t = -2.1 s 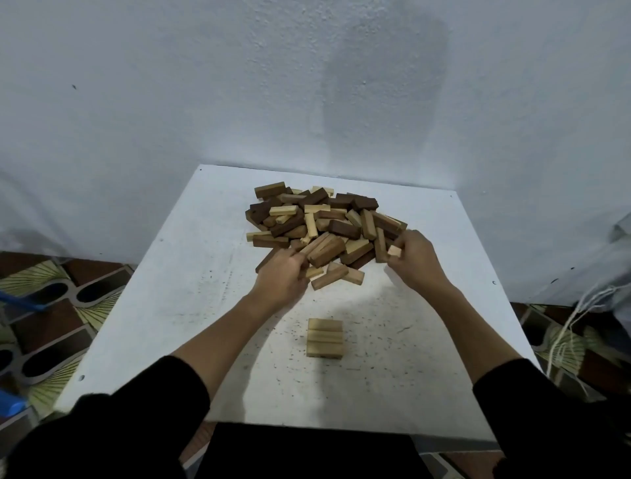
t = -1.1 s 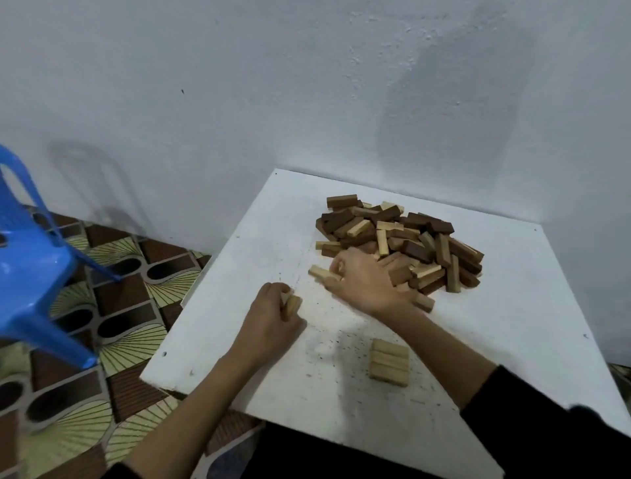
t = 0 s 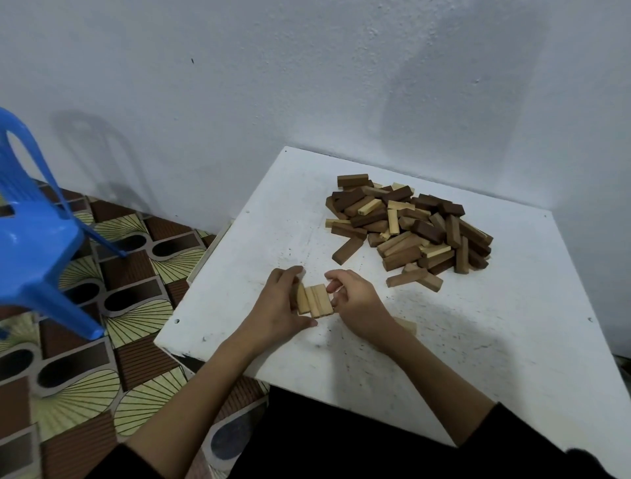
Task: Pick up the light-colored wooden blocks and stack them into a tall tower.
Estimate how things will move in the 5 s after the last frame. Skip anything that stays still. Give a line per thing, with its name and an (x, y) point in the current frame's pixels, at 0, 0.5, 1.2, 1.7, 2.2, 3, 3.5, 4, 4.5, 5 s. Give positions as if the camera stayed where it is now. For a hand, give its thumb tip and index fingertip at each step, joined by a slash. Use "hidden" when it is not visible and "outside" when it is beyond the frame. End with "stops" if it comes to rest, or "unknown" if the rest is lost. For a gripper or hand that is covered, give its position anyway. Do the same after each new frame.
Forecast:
light wooden block: (302, 299) (304, 309) (303, 308) (342, 301) (392, 328) stops
light wooden block: (312, 301) (314, 310) (314, 309) (353, 303) (403, 332) stops
light wooden block: (322, 299) (326, 311) (326, 310) (364, 305) (416, 335) stops
left hand: (317, 321)/(302, 264) (311, 330)/(313, 276) (313, 329)/(316, 271) (356, 319)/(359, 258) (407, 348)/(411, 285) (407, 355)/(408, 290) (402, 354)/(402, 288) (399, 357)/(382, 291) (397, 358)/(380, 296) (396, 358)/(379, 298)
right hand: (341, 288)/(327, 273) (320, 322)/(322, 273) (319, 320)/(319, 269) (353, 311)/(355, 257) (399, 338)/(412, 284) (392, 344)/(414, 286) (390, 347)/(414, 287) (396, 355)/(425, 306) stops

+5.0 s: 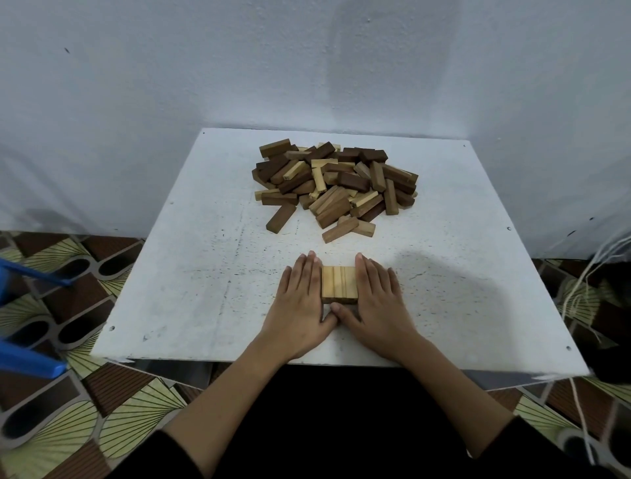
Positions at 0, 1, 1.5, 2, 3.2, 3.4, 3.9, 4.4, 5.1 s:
light wooden block: (294, 170) (294, 170) (294, 170) (294, 170) hidden hidden hidden (280, 160) (277, 167)
light wooden block: (324, 163) (324, 163) (324, 163) (324, 163) hidden hidden hidden (315, 162) (318, 181)
left hand: (337, 304)/(316, 255) (346, 301)/(339, 237) (347, 297)/(337, 231) (342, 286)/(327, 227) (298, 167)/(299, 168) (296, 168)/(297, 165) (290, 186)/(293, 165) (288, 179)/(282, 155) (272, 167)/(280, 167)
right hand: (334, 300)/(358, 253) (333, 297)/(338, 233) (331, 295)/(336, 234) (334, 281)/(335, 231) (313, 193)/(303, 160) (313, 192)/(307, 163) (318, 192)/(314, 167) (317, 171)/(301, 144) (319, 173)/(300, 165)

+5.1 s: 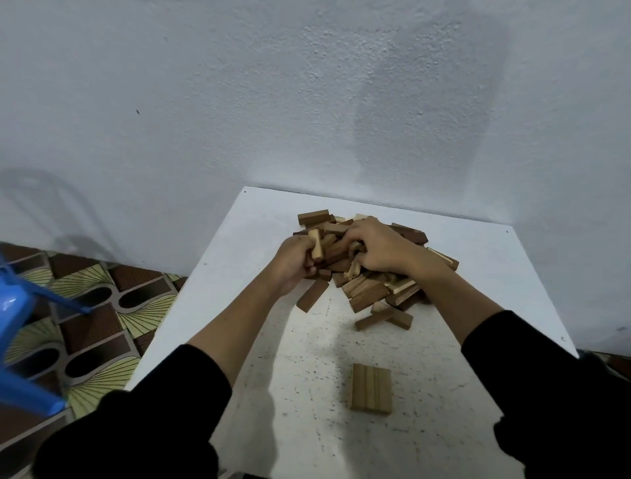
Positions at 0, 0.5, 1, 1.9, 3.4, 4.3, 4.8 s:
light wooden block: hidden hidden (273, 313) (249, 327) (262, 342) stops
light wooden block: (315, 244) (300, 262) (287, 313) (271, 333) (264, 332) stops
light wooden block: (355, 263) (353, 266) (307, 308) (285, 337) (268, 320) stops
left hand: (310, 244)/(318, 246) (302, 263)/(306, 244) (281, 313)/(292, 298) (265, 326)/(242, 283) (269, 347)/(258, 292) (274, 347)/(255, 290) (277, 344)/(256, 289)
right hand: (357, 255)/(338, 245) (356, 269)/(347, 261) (298, 291)/(304, 292) (299, 323)/(296, 318) (305, 345)/(296, 304) (295, 350)/(293, 310) (293, 350)/(292, 308)

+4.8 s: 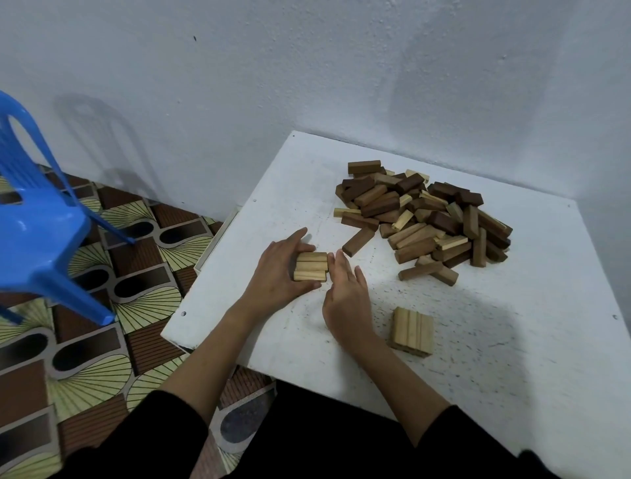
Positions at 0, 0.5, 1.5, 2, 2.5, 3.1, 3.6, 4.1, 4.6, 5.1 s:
light wooden block: (310, 276) (309, 275) (311, 273) (358, 273) (426, 334) (420, 338) stops
light wooden block: (312, 266) (310, 265) (309, 264) (357, 262) (426, 322) (420, 326) stops
light wooden block: (313, 257) (312, 256) (308, 255) (356, 252) (427, 311) (422, 315) stops
left hand: (321, 281)/(306, 227) (314, 285)/(303, 231) (314, 281)/(300, 228) (360, 283)/(354, 218) (440, 344)/(446, 271) (425, 351)/(432, 278) (420, 351)/(429, 280) (418, 352)/(424, 277) (414, 353)/(409, 277) (406, 349)/(395, 287)
right hand: (338, 288)/(338, 250) (339, 289)/(339, 251) (338, 289)/(340, 251) (363, 277)/(374, 221) (425, 340)/(440, 285) (417, 347)/(431, 288) (412, 344)/(430, 289) (410, 344)/(428, 287) (404, 348)/(431, 287) (411, 354)/(441, 300)

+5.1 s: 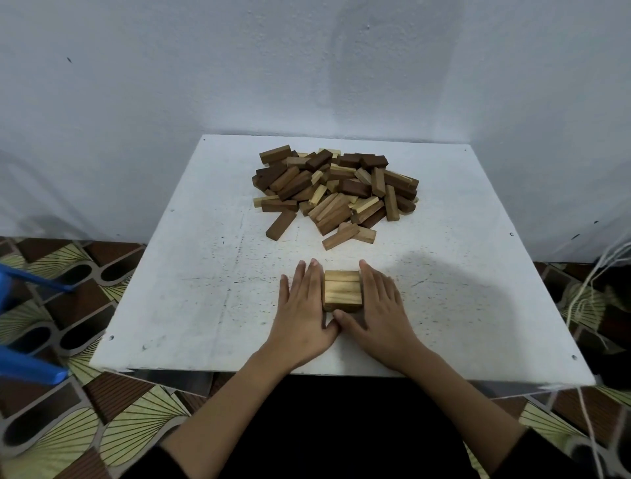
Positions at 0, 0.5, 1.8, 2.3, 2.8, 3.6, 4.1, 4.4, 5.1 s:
left hand: (339, 309)/(318, 257) (339, 308)/(317, 256) (347, 307)/(341, 231) (345, 303)/(340, 230) (339, 310)/(338, 231) (337, 307)/(342, 230) (329, 318)/(332, 228) (303, 252)/(309, 220) (314, 194)/(319, 181)
right hand: (332, 310)/(359, 257) (337, 309)/(358, 258) (330, 309)/(334, 241) (333, 301)/(333, 239) (336, 316)/(334, 242) (336, 311)/(333, 241) (339, 322)/(338, 238) (364, 227)/(359, 215) (367, 206)/(363, 200)

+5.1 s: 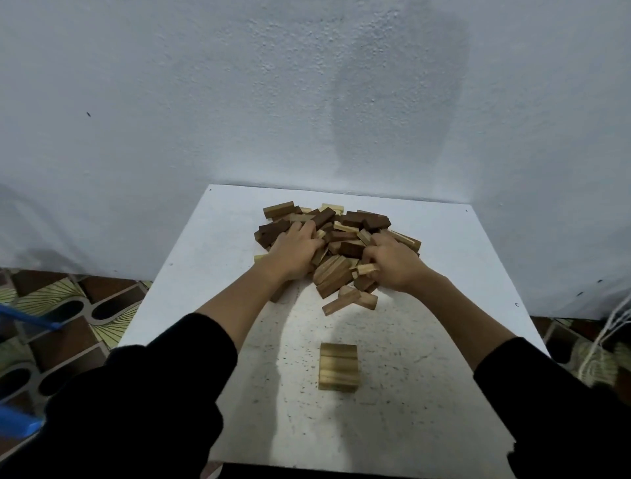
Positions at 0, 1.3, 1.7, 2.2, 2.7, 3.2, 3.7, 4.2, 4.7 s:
light wooden block: (319, 254) (320, 244) (264, 275) (212, 330) (222, 340) (225, 343) (222, 347) (222, 350) (219, 353)
light wooden block: (332, 208) (331, 203) (293, 258) (247, 327) (250, 327) (246, 334) (243, 341) stops
light wooden block: (368, 269) hidden hidden hidden (258, 322) (252, 335) (250, 344) stops
left hand: (316, 256)/(321, 241) (319, 240)/(323, 239) (262, 275)/(270, 268) (223, 318)/(207, 341) (221, 328)/(219, 310) (248, 357)/(232, 297) (248, 362)/(237, 302) (244, 364)/(235, 304) (243, 369)/(230, 297)
right hand: (369, 269)/(365, 263) (332, 201)/(339, 205) (288, 243)/(293, 255) (244, 313)/(255, 312) (258, 305)/(267, 302) (253, 348)/(264, 292) (246, 361)/(256, 310) (250, 365)/(254, 316) (238, 362)/(248, 295)

